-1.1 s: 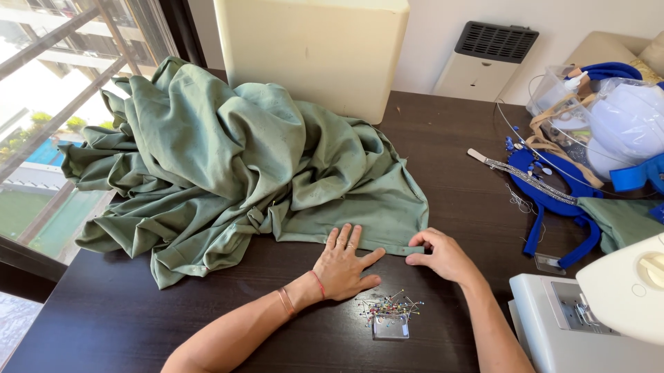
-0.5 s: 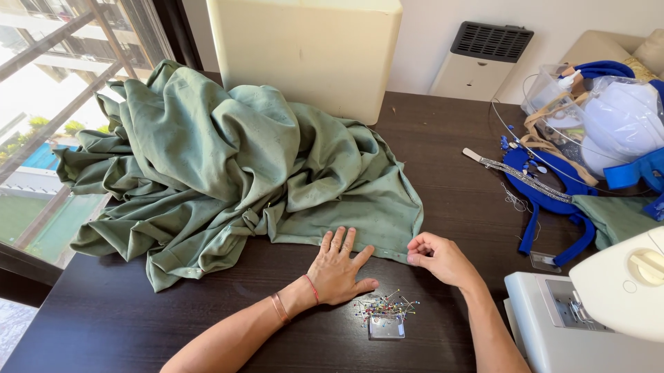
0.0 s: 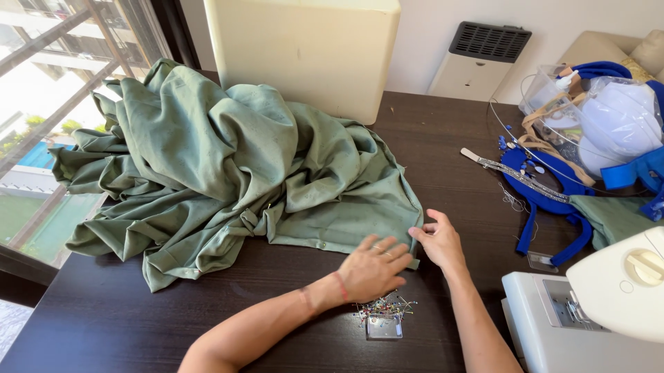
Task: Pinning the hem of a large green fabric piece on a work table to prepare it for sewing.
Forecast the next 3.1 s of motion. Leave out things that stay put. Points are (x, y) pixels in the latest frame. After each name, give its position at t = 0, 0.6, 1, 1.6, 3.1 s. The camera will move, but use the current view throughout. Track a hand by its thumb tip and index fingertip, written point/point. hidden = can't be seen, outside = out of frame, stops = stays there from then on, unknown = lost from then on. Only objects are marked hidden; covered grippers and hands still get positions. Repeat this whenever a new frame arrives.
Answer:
left hand: (406, 282)/(409, 258) (414, 300)/(414, 276) (418, 300)/(415, 273) (428, 296)/(422, 259) (399, 294)/(417, 287)
right hand: (411, 229)/(429, 213) (406, 193)/(412, 189) (418, 183)/(414, 184) (390, 181)/(401, 181) (416, 233)/(419, 215)

